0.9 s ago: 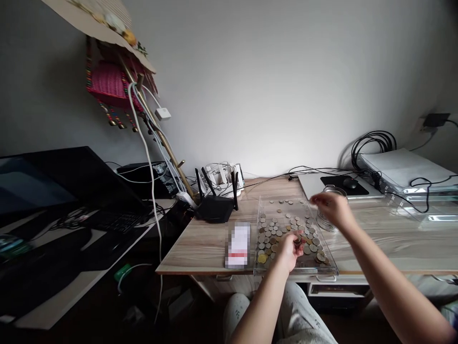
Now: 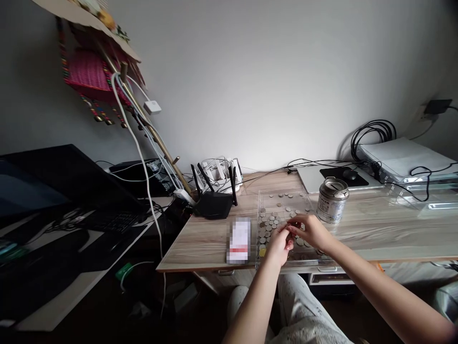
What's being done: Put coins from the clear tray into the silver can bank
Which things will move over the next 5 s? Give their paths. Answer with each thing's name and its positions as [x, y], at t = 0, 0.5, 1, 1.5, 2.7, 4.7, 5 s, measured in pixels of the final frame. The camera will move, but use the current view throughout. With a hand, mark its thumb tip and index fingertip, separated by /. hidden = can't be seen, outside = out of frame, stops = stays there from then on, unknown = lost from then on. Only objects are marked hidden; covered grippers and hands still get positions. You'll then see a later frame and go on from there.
left hand: [293, 224]/[294, 226] [293, 234]/[295, 222] [299, 232]/[298, 230] [287, 224]/[294, 224] [278, 219]/[289, 219] [274, 251]/[277, 248] [268, 260]/[275, 258]
right hand: [290, 228]/[286, 225] [335, 181]/[334, 180] [325, 186]/[323, 181] [313, 205]/[309, 206] [318, 191]/[314, 191] [290, 255]/[283, 244] [295, 260]/[286, 257]

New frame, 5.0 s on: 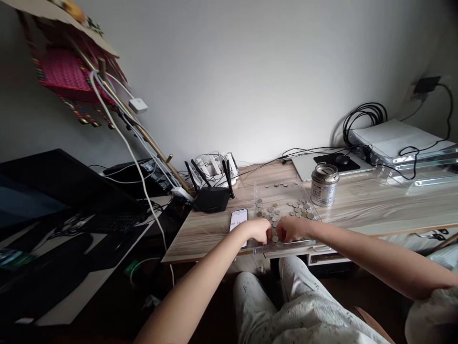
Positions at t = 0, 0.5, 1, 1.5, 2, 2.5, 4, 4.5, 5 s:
left hand: [265, 244]/[270, 242] [261, 242]/[269, 247] [281, 216]/[283, 211] [286, 210]/[287, 210] [281, 211]/[283, 209] [279, 211]/[282, 208] [283, 216]/[281, 207] [286, 210]/[289, 208] [286, 213]/[290, 209]
right hand: [290, 242]/[282, 240] [300, 240]/[291, 242] [316, 235]/[311, 241] [289, 202]/[288, 206] [325, 167]/[324, 165] [294, 213]/[285, 212] [325, 167]/[326, 168] [297, 193]/[295, 191] [318, 167]/[317, 166]

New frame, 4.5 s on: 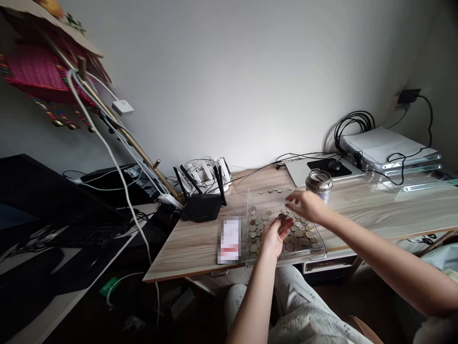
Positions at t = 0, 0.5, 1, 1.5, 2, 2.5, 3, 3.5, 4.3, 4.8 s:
left hand: [281, 219]/[284, 216] [280, 222]/[284, 217] [280, 219]/[284, 216] [278, 220]/[284, 216] [276, 217]/[282, 213] [275, 217]/[282, 212] [271, 215]/[280, 209] [274, 215]/[282, 211] [263, 214]/[274, 209] [281, 214]/[280, 208]
right hand: [291, 202]/[289, 199] [312, 174]/[311, 173] [315, 175]/[312, 173] [295, 193]/[293, 193] [312, 172]/[312, 174] outside [306, 332]/[302, 313] [282, 224]/[280, 227] [308, 179]/[305, 174] [312, 175]/[312, 175]

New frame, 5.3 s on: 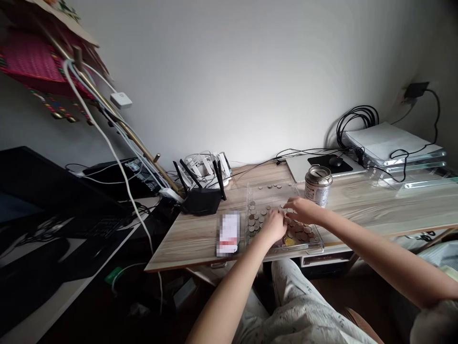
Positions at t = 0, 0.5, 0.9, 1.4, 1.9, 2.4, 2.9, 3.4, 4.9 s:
left hand: [287, 224]/[287, 217] [286, 242]/[287, 235] [284, 247]/[289, 249] [286, 239]/[286, 238] [275, 215]/[279, 213] [273, 214]/[275, 212] [280, 214]/[282, 215] [278, 211]/[283, 217] [278, 219]/[280, 216]
right hand: [291, 211]/[288, 206] [311, 241]/[307, 238] [312, 241]/[311, 241] [314, 242]/[317, 240] [297, 228]/[300, 229] [279, 207]/[276, 210] [319, 170]/[319, 170] [282, 211]/[281, 211] [319, 169]/[319, 168]

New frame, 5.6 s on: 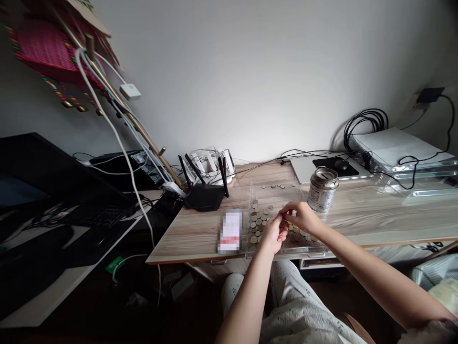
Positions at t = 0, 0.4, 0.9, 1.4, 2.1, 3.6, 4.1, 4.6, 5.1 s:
left hand: [285, 213]/[287, 218] [284, 215]/[286, 218] [281, 218]/[282, 213] [279, 211]/[285, 213] [269, 211]/[278, 210] [279, 203]/[277, 199] [270, 223]/[267, 218] [270, 242]/[270, 234] [270, 246]/[272, 241]
right hand: [286, 216]/[278, 216] [323, 171]/[319, 169] [323, 166]/[323, 165] [285, 216]/[282, 218] [297, 198]/[292, 194] [278, 207]/[277, 206] [277, 232]/[273, 220] [275, 249]/[270, 243] [287, 250]/[279, 249]

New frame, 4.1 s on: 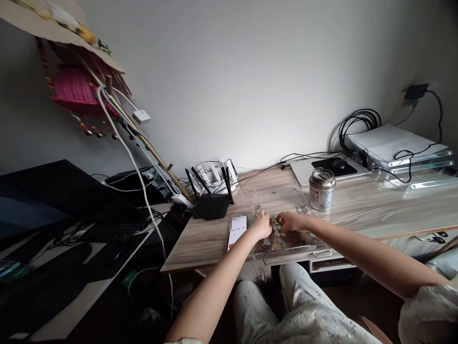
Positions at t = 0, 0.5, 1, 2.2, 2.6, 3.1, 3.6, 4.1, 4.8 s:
handful of coins: hidden hidden hidden [265, 221] [273, 221] [274, 221] [273, 224] stops
left hand: [274, 225]/[270, 220] [275, 243]/[274, 235] [275, 247]/[277, 242] [271, 215]/[269, 212] [273, 215]/[271, 211] [275, 216]/[274, 210] [272, 217]/[271, 213] stops
right hand: [281, 233]/[277, 222] [280, 249]/[275, 244] [291, 249]/[284, 249] [318, 237]/[315, 242] [305, 229]/[302, 229] [298, 222]/[293, 214] [308, 233]/[301, 229] [302, 245]/[298, 242] [300, 246]/[298, 245]

